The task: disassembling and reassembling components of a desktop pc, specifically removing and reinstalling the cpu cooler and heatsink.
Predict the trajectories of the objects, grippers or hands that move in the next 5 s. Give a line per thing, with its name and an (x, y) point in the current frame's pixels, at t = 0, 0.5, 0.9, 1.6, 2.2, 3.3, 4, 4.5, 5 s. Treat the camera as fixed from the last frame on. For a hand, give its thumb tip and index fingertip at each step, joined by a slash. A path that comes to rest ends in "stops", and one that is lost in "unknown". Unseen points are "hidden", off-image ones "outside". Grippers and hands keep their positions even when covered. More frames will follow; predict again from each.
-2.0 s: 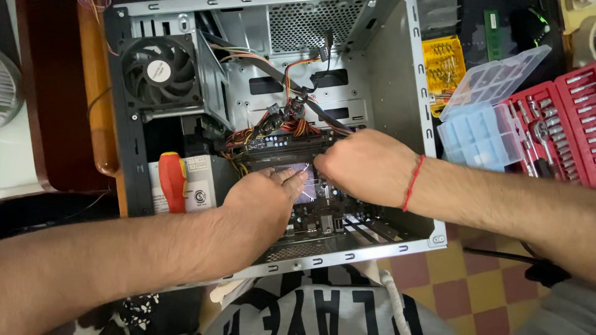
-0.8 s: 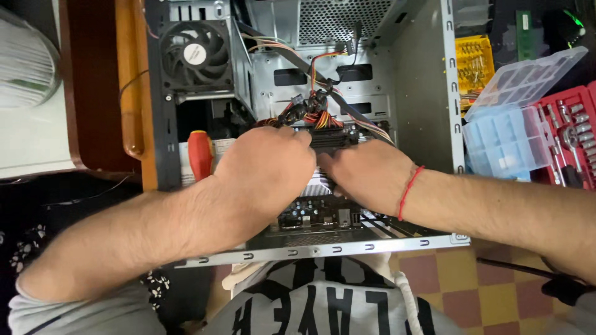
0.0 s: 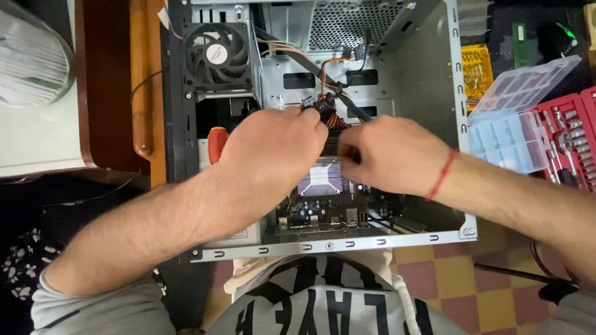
square finned aluminum heatsink: (320, 177) (332, 174) (326, 174) (331, 164) (360, 165) (386, 163) (387, 152) (375, 150) (367, 149)
metal heatsink retention clip: (331, 159) (398, 111) stops
left hand: (280, 142)/(296, 153) (328, 196)/(318, 163) (307, 184)/(314, 160) (323, 194)/(321, 150) (335, 192)/(381, 140) (366, 194)/(411, 135) (364, 185)/(405, 122) (357, 187)/(396, 123) (360, 175)/(369, 121)
right hand: (345, 165)/(352, 163) (438, 118)/(437, 120) (428, 108)/(429, 110) (429, 110)/(428, 113) (430, 112)/(430, 114) (432, 113)/(429, 113) stops

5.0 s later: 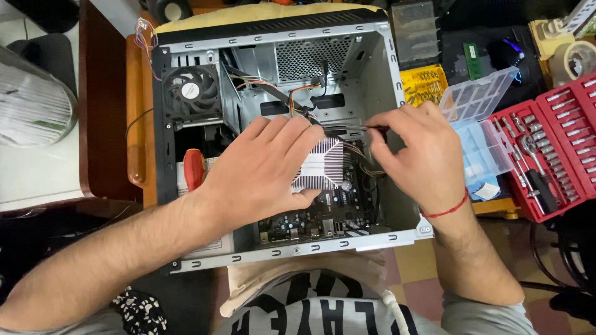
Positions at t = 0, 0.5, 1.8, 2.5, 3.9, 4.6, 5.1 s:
square finned aluminum heatsink: (319, 165) (318, 165) (304, 181) (311, 196) (310, 197) (289, 194) (289, 194)
metal heatsink retention clip: (346, 128) (346, 128) (345, 127) (341, 127) (337, 127) (317, 173) (306, 182)
left hand: (317, 188)/(313, 140) (320, 194)/(314, 138) (294, 205)/(292, 166) (285, 204)/(298, 180) (291, 194)/(298, 181) (251, 171)/(268, 178) (260, 188)/(265, 202)
right hand: (376, 129)/(372, 128) (375, 129)/(371, 129) (373, 127)/(369, 126) (371, 125)/(366, 125) (366, 125)/(361, 124) (335, 170)/(333, 164) (319, 194)/(318, 178)

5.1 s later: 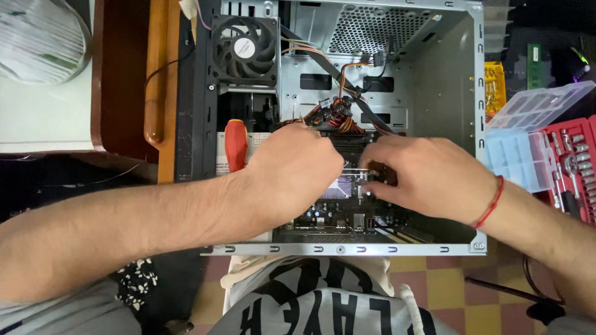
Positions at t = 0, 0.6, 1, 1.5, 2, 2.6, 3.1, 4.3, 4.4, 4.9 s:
metal heatsink retention clip: (352, 172) (345, 179) (341, 174) (330, 172) (326, 158) (327, 157) (439, 130) (474, 153) (464, 142) (372, 105)
red and yellow screwdriver: (236, 148) (236, 148) (236, 148) (236, 148) (236, 148) (239, 169) (361, 168) (458, 151) (492, 163) (538, 176)
left hand: (300, 171)/(303, 187) (303, 178)/(312, 186) (310, 180)/(313, 184) (277, 161)/(288, 172) (260, 177)/(220, 146) (221, 177)/(252, 197) (363, 181)/(406, 155) (494, 178)/(506, 140) (465, 167)/(489, 137) (364, 118)/(373, 105)
right hand: (366, 188)/(365, 170) (362, 220)/(357, 168) (361, 205)/(361, 188) (356, 201)/(349, 189) (351, 198)/(345, 183) (359, 189)/(359, 170) (456, 189)/(459, 177) (458, 186)/(474, 173) (515, 200)/(515, 192) (574, 186)/(583, 175)

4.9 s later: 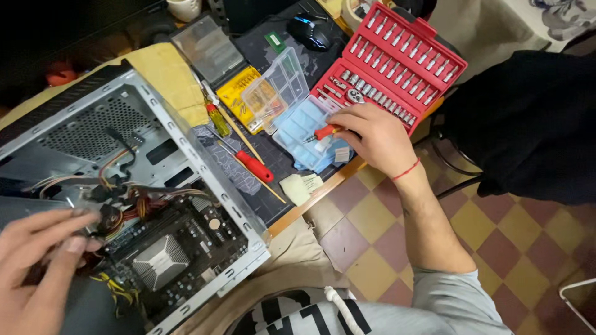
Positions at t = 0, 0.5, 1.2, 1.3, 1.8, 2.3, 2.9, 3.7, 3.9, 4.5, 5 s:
metal heatsink retention clip: (82, 216) (88, 212) (107, 221) (119, 222) (109, 266) (131, 263) (152, 247) (154, 255) (163, 252) (165, 247) (166, 245)
red and yellow screwdriver: (327, 132) (311, 128) (314, 127) stops
left hand: (75, 234)/(91, 212) (79, 233)/(97, 221) (83, 238)/(108, 234) (94, 240)/(109, 247) (104, 278)/(105, 279) (105, 276)/(116, 280) (125, 274)/(141, 273) (116, 275)/(123, 285) (126, 275)/(143, 274) (140, 274)/(152, 271) (143, 272)/(154, 270)
right hand: (332, 132)/(329, 121) (321, 126)/(316, 112) (324, 132)/(319, 108) (319, 125)/(315, 106) (157, 299)/(113, 246) (164, 250)/(145, 247) (185, 241)/(166, 239) (174, 251)/(171, 238) (185, 250)/(189, 244) (184, 253)/(182, 252) (184, 248)/(180, 247)

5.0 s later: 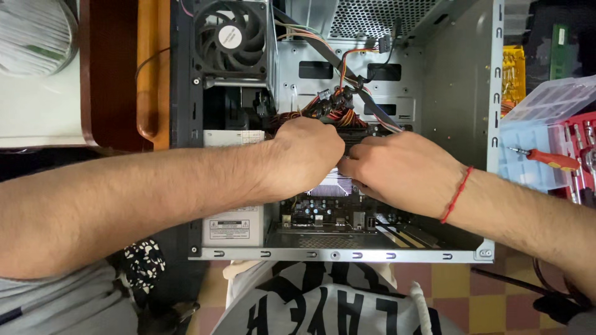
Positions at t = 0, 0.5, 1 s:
left hand: (302, 168)/(309, 172) (332, 150)/(321, 166) (326, 153)/(323, 161)

